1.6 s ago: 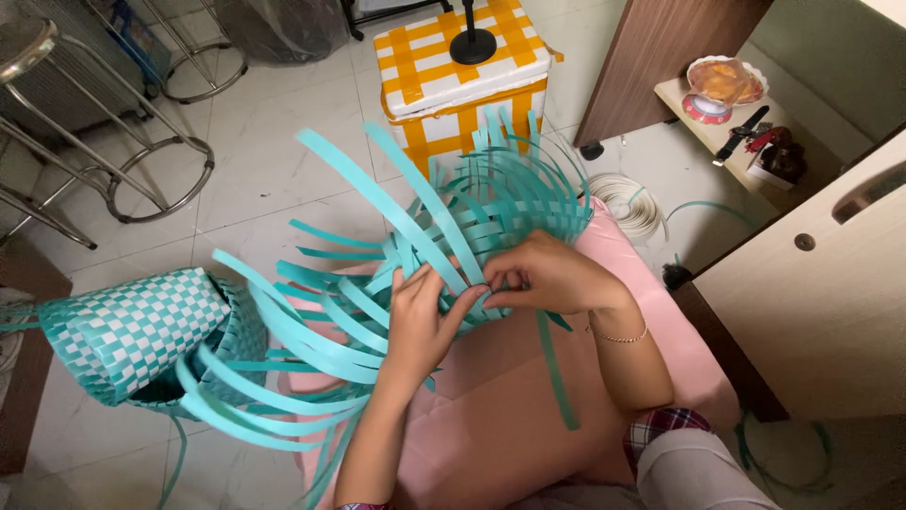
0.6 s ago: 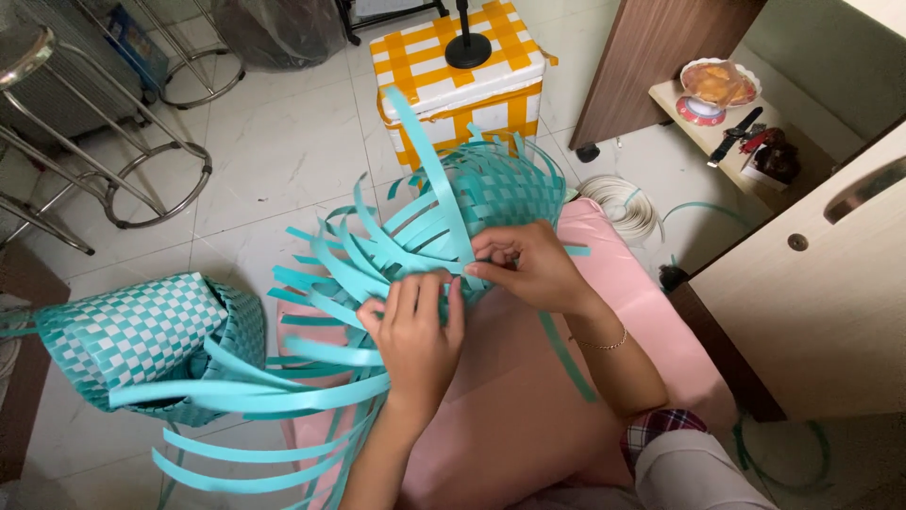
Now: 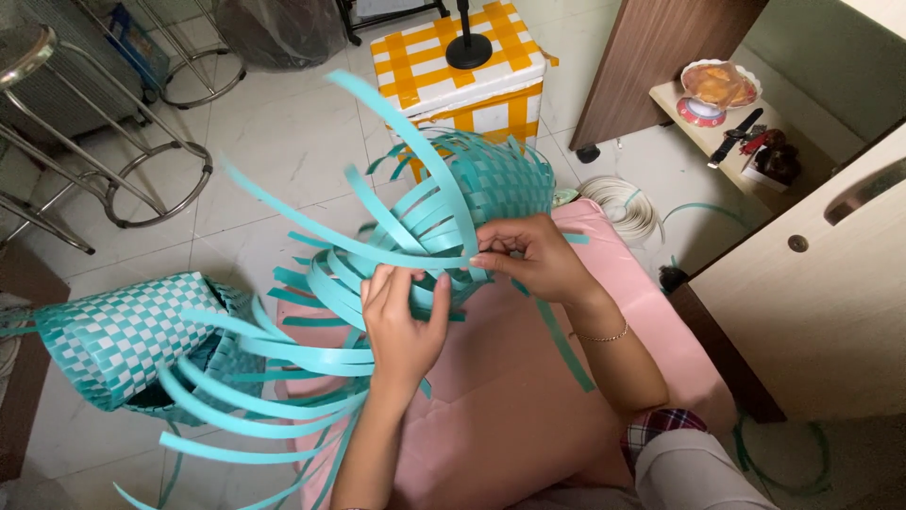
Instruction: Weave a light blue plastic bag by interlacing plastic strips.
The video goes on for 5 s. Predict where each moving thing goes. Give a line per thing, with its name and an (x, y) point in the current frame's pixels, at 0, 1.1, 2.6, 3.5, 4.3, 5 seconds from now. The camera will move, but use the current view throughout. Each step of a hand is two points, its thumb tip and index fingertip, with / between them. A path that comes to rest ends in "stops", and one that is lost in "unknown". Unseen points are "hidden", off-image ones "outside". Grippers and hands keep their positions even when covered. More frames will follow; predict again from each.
partly woven light blue plastic bag: (442, 244) (449, 251) (452, 248) (456, 244) (460, 241) (453, 251)
left hand: (444, 275)/(427, 283) (428, 274)/(395, 236) unknown
right hand: (474, 260)/(471, 242) (474, 263)/(464, 247) (471, 237)/(484, 248) (477, 235)/(486, 242) (510, 220)/(512, 219) (482, 253)/(492, 261)

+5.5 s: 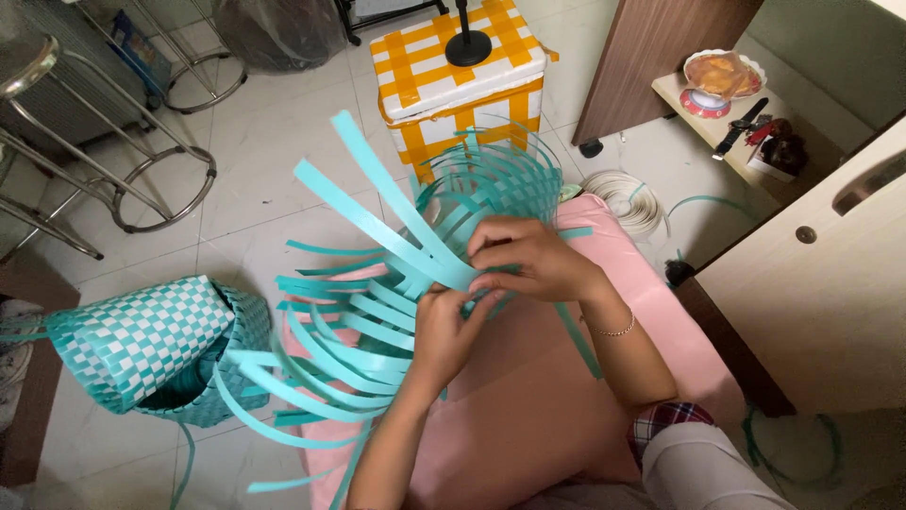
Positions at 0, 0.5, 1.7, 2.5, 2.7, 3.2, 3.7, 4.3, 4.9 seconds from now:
partly woven light blue plastic bag: (453, 252) (443, 265) (425, 266) (432, 255) (433, 250) (434, 249) (428, 255) stops
left hand: (500, 294)/(473, 325) (453, 357)/(464, 340) (423, 302)/(376, 343) (420, 295)/(386, 336) (420, 283)/(388, 326) (420, 277)/(396, 311) (441, 280)/(409, 322) (435, 289)/(414, 303) (433, 277)/(415, 290)
right hand: (469, 282)/(472, 279) (496, 230)/(487, 226) (432, 292)/(421, 276) (452, 281)/(448, 266) (467, 267)/(462, 271) (469, 260)/(464, 268) (424, 275)/(413, 259) (430, 258)/(432, 213) (446, 260)/(426, 205)

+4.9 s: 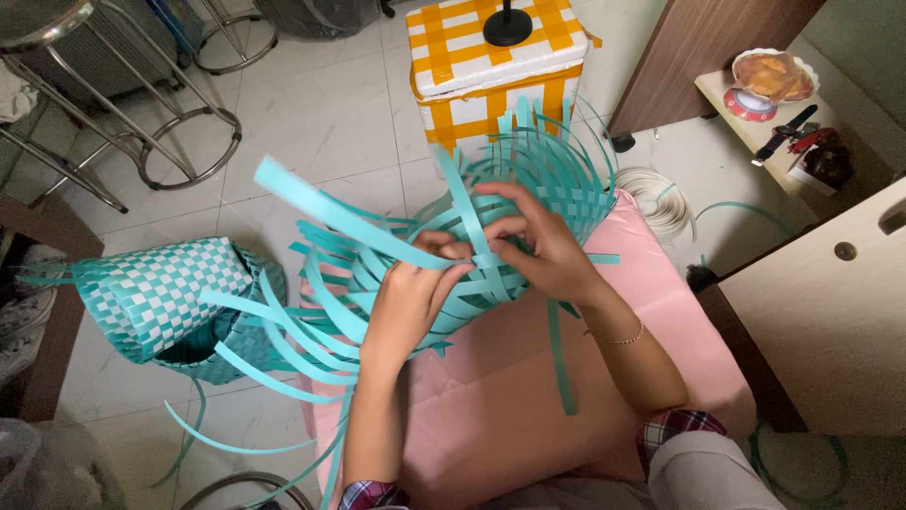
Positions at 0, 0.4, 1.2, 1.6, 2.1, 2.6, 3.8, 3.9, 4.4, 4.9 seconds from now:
left hand: (480, 261)/(460, 273) (477, 262)/(459, 266) (491, 291)/(467, 272) (497, 302)/(486, 289) (488, 306)/(483, 298) (498, 291)/(494, 292) (504, 279)/(491, 284) (500, 275)/(486, 281) (477, 263)/(464, 288) (488, 259)/(472, 291)
right hand: (491, 245)/(478, 186) (489, 239)/(479, 190) (492, 248)/(484, 195) (480, 259)/(483, 180) (506, 238)/(527, 142) (514, 239)/(527, 159) (510, 266)/(499, 265) (505, 262)/(491, 259) (497, 234)/(488, 222) (492, 244)/(486, 224)

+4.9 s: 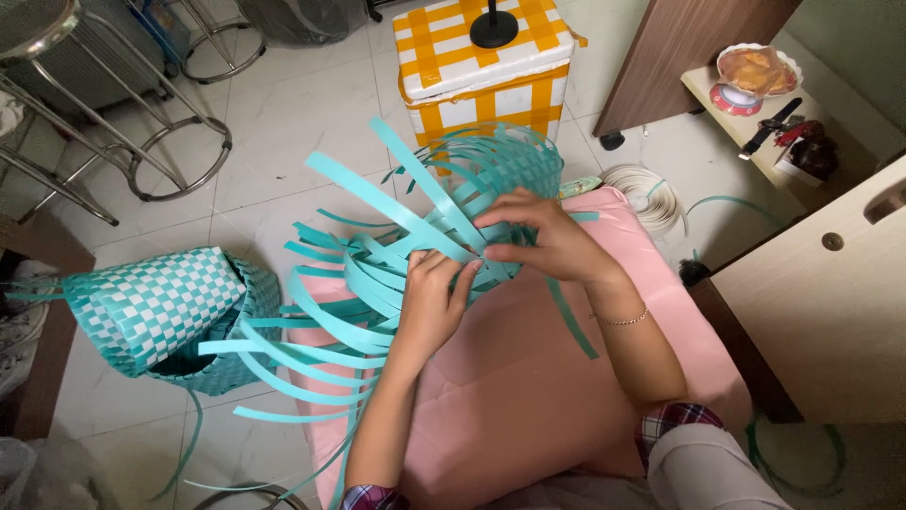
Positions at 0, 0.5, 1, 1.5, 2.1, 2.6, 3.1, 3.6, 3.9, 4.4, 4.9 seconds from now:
left hand: (478, 261)/(463, 293) (477, 257)/(463, 285) (465, 242)/(459, 281) (454, 245)/(455, 281) (457, 247)/(473, 271) (476, 255)/(463, 284) (471, 253)/(469, 281) (480, 264)/(469, 296) (487, 270)/(475, 296) (495, 270)/(481, 290) (499, 287)/(489, 297)
right hand: (481, 246)/(474, 226) (482, 236)/(480, 231) (484, 243)/(492, 237) (488, 253)/(496, 248) (479, 268)/(490, 273) (478, 245)/(477, 216) (476, 262)/(458, 241) (481, 284)/(453, 252) (483, 306)/(451, 285) (504, 344)/(466, 319) (478, 345)/(438, 319)

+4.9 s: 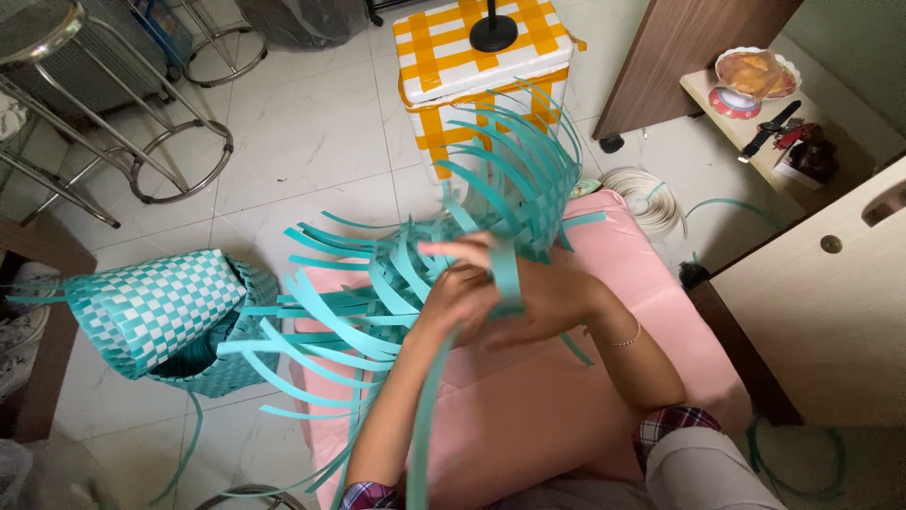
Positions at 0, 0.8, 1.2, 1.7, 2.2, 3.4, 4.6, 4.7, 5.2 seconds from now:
left hand: (498, 291)/(488, 301) (464, 270)/(477, 271) (451, 281)/(456, 268) (450, 393)/(450, 333) (437, 321)/(438, 307) (499, 281)/(476, 293) (487, 276)/(470, 295) stops
right hand: (476, 349)/(437, 323) (513, 203)/(508, 185) (509, 203)/(500, 190) (504, 206)/(499, 194) (506, 206)/(497, 163) (495, 235)/(484, 220) (540, 255)/(496, 260) (533, 251)/(496, 262) (511, 256)/(498, 259)

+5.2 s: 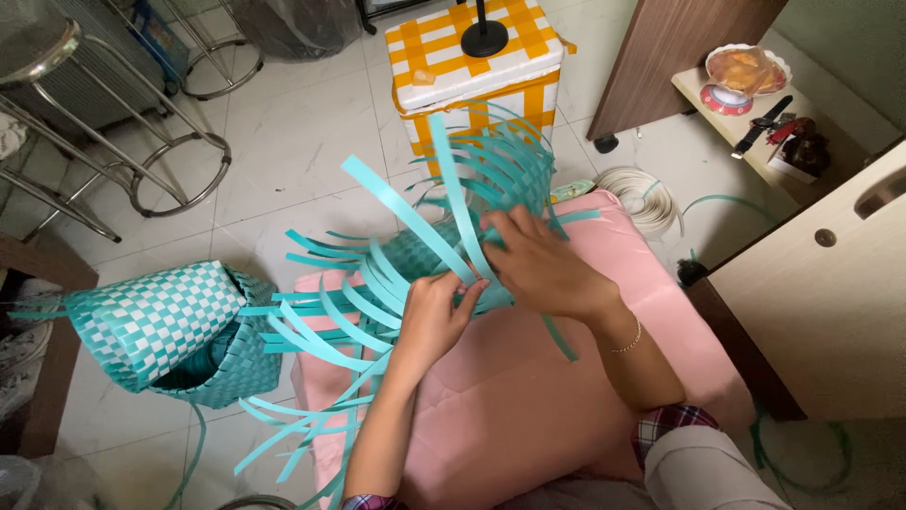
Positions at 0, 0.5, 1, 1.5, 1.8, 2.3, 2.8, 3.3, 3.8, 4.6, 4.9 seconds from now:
left hand: (481, 283)/(467, 298) (465, 266)/(448, 290) (471, 263)/(469, 261) (472, 263)/(469, 268) (471, 268)/(470, 264) (473, 267)/(460, 294) (483, 276)/(468, 282) (472, 261)/(460, 265) (470, 265)/(446, 283) (478, 262)/(459, 290) (477, 261)/(463, 291)
right hand: (503, 260)/(490, 263) (495, 228)/(493, 225) (557, 166)/(491, 216) (541, 178)/(490, 187) (468, 275)/(454, 225) (467, 265)/(467, 246) (470, 252)/(481, 228) (490, 212)/(474, 209) (486, 238)/(479, 242) (477, 246)/(480, 238) (491, 250)/(492, 249)

